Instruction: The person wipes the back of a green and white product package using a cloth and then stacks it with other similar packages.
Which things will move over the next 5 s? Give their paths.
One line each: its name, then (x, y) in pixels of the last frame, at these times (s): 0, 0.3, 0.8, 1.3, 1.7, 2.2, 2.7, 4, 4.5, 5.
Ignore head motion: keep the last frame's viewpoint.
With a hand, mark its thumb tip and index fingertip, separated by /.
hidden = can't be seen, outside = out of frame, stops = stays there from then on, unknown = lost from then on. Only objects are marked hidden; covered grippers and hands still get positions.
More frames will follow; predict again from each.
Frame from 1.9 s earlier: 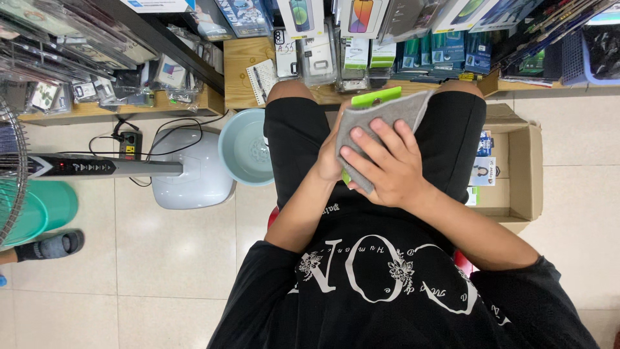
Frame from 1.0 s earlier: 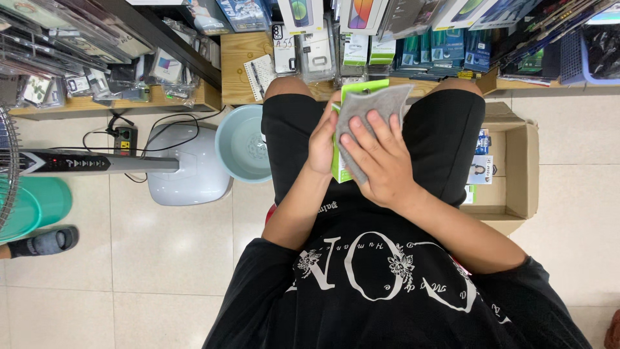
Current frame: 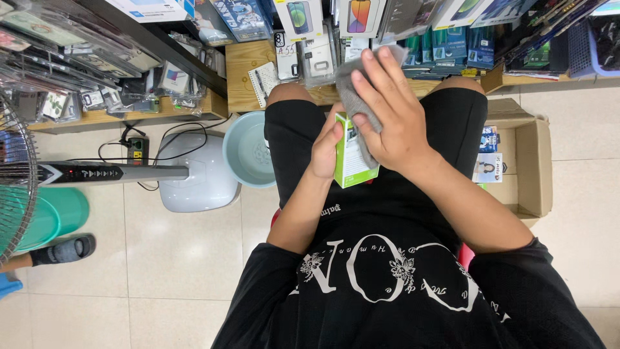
gray cleaning cloth: (363, 89) (362, 110) (351, 157) (350, 144) (360, 130) (374, 133) (414, 123) (415, 98) (412, 106) (447, 87)
green and white product package: (355, 150) (341, 137) (331, 107) (332, 112) (323, 117) (325, 120) (361, 111) (369, 112) (378, 123) (376, 117)
left hand: (338, 125)/(357, 110) (324, 109)/(342, 92) (309, 95)/(330, 78) (305, 111)/(337, 93) (294, 110)/(317, 92) (291, 114)/(318, 94) (383, 126)/(328, 94) (378, 119)/(354, 96) (393, 156)/(369, 94) (369, 136)/(359, 115)
right hand: (355, 115)/(354, 74) (338, 151)/(336, 119) (360, 193)/(336, 178) (338, 174)/(326, 159) (355, 161)/(344, 139) (369, 158)/(356, 145) (429, 130)/(437, 104) (428, 97)/(430, 73) (403, 98)/(410, 79) (448, 73)/(458, 51)

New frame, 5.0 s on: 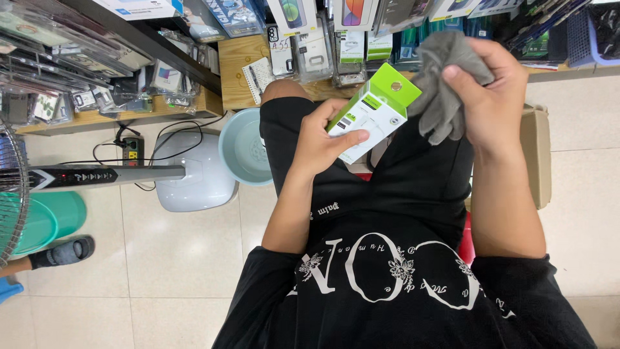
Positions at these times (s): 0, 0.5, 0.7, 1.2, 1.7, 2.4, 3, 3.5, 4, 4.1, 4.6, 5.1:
gray cleaning cloth: (446, 82) (413, 98) (413, 100) (433, 115) (458, 125) (396, 141) (373, 149) (388, 136) (380, 146) (386, 132) (380, 140) (354, 158)
green and white product package: (373, 114) (386, 146) (385, 151) (361, 123) (362, 125) (367, 138) (365, 118) (364, 132) (357, 126) (358, 126) (355, 127) (324, 104)
left hand: (366, 134)/(355, 112) (369, 149)/(376, 138) (364, 140)/(398, 126) (332, 113)/(382, 106) (334, 121)/(379, 111) (346, 136)/(369, 108) (340, 125)/(371, 115) (348, 121)/(383, 121) (336, 113)/(370, 110) (340, 110)/(375, 107) (340, 109)/(371, 104) (298, 94)/(329, 81)
right hand: (446, 67)/(457, 45) (401, 98)/(405, 71) (400, 105)/(404, 75) (455, 111)/(460, 131) (515, 144)/(484, 136) (398, 128)/(399, 109) (363, 164)/(346, 147) (395, 126)/(375, 108) (379, 136)/(365, 118) (385, 116)/(376, 95) (377, 120)/(376, 107) (352, 151)/(353, 140)

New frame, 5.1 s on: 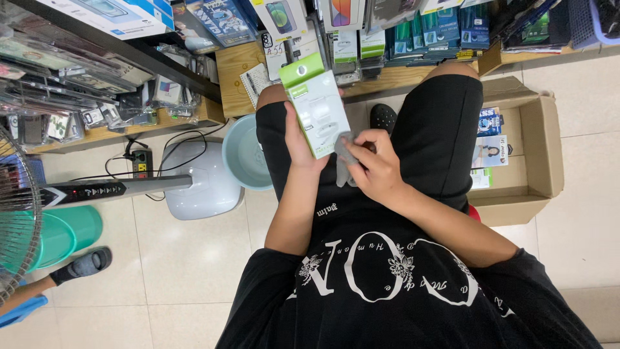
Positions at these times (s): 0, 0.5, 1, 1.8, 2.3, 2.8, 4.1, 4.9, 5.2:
gray cleaning cloth: (346, 158) (385, 96) (380, 93) (374, 86) (316, 55) (304, 68) (299, 58) stops
green and white product package: (316, 107) (311, 93) (331, 57) (342, 50) (342, 51) (342, 53) (340, 58) (326, 64) (285, 76)
stack of green and white packages: (372, 45) (372, 45) (372, 45) (372, 45) (372, 45) (372, 45) (372, 61) (374, 56) (311, 99)
left hand: (288, 99)/(317, 84) (296, 80)/(305, 80) (325, 38)/(319, 52) (325, 47)/(313, 60) (312, 53)/(311, 44) (290, 53)/(276, 55) (350, 59)/(332, 69) (339, 85)/(314, 68) (282, 126)/(271, 81)
right hand: (344, 151)/(344, 141) (400, 89)/(395, 85) (399, 79)/(391, 82) (392, 76)/(385, 80) (348, 28)/(343, 28) (372, 58)/(386, 56) (368, 64)/(384, 62) (390, 82)/(364, 50) (333, 135)/(320, 87)

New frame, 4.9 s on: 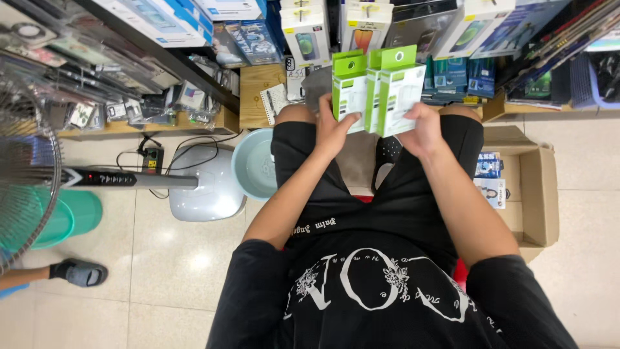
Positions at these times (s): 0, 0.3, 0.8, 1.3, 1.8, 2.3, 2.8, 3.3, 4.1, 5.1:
green and white product package: (350, 95) (312, 101) hidden hidden hidden hidden hidden hidden hidden hidden
stack of green and white packages: (395, 94) (330, 126) (300, 149) (315, 150) (315, 155) (329, 171) (307, 133) (307, 130) (329, 122) (361, 157)
thin rubber band: hidden hidden hidden hidden hidden hidden hidden hidden (275, 112) (324, 130)
left hand: (360, 115)/(338, 97) (305, 146)/(298, 104) (285, 184)/(277, 122) (298, 185)/(296, 123) (290, 178)/(296, 126) (264, 115)/(260, 107) (261, 113)/(261, 110) (259, 108)/(251, 108) (275, 106)/(274, 105) (329, 141)/(318, 107)
right hand: (408, 119)/(386, 87) (348, 160)/(342, 115) (326, 185)/(321, 128) (328, 197)/(340, 129) (325, 187)/(341, 134) (354, 157)/(337, 148) (313, 166)/(320, 111) (313, 165)/(322, 109) (332, 164)/(356, 103) (362, 190)/(379, 127)

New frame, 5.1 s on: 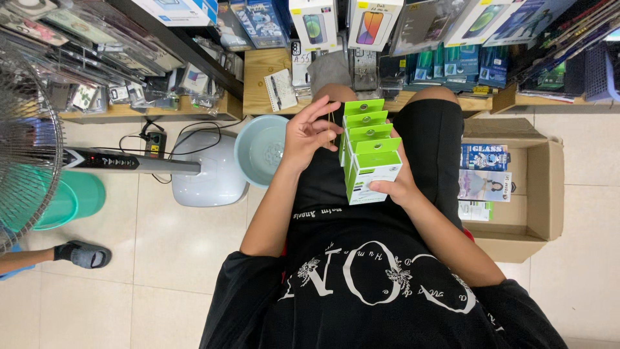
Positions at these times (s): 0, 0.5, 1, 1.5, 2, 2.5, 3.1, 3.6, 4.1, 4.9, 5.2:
stack of green and white packages: (369, 152) (376, 173) (374, 189) (376, 216) (372, 192) (379, 192) (375, 195) (377, 199) (364, 178) (325, 143) (323, 135)
thin rubber band: (331, 123) (360, 176) (357, 188) (376, 189) (396, 190) (394, 150) hidden hidden hidden hidden hidden
left hand: (336, 134)/(326, 99) (373, 206)/(352, 134) (382, 209)/(374, 139) (396, 207)/(395, 148) (375, 212)/(364, 142) (382, 214)/(374, 143) (371, 212)/(361, 144) (357, 193)/(366, 156) (362, 205)/(344, 145) (326, 189)/(299, 117) (333, 178)/(296, 116)
right hand: (368, 186)/(388, 121) (377, 203)/(391, 147) (374, 222)/(386, 160) (373, 196)/(376, 194) (406, 193)/(421, 194) (411, 161)/(401, 138) (395, 174)/(377, 152) (393, 187)/(375, 165) (391, 179)/(380, 149) (353, 148)/(341, 105) (351, 141)/(337, 104)

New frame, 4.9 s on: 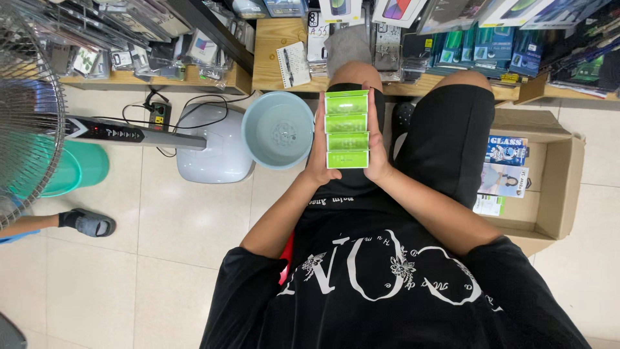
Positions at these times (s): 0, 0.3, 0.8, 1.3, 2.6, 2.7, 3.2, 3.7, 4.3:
stack of green and white packages: (347, 129) (344, 119) (371, 113) (397, 124) (576, 228) (574, 220) (556, 176) (558, 171) (560, 166)
left hand: (344, 179)/(320, 98) (351, 167)/(315, 96) (347, 112)/(350, 86) (368, 98)/(384, 78) (525, 154)/(528, 150) (507, 143)/(514, 139) (475, 141)/(476, 139) (479, 145)/(479, 143) (474, 152)/(477, 150)
right hand: (378, 138)/(368, 88) (376, 129)/(363, 86) (401, 118)/(408, 81) (408, 141)/(423, 91) (580, 237)/(594, 229) (576, 226)/(589, 220) (561, 175)/(552, 170) unknown

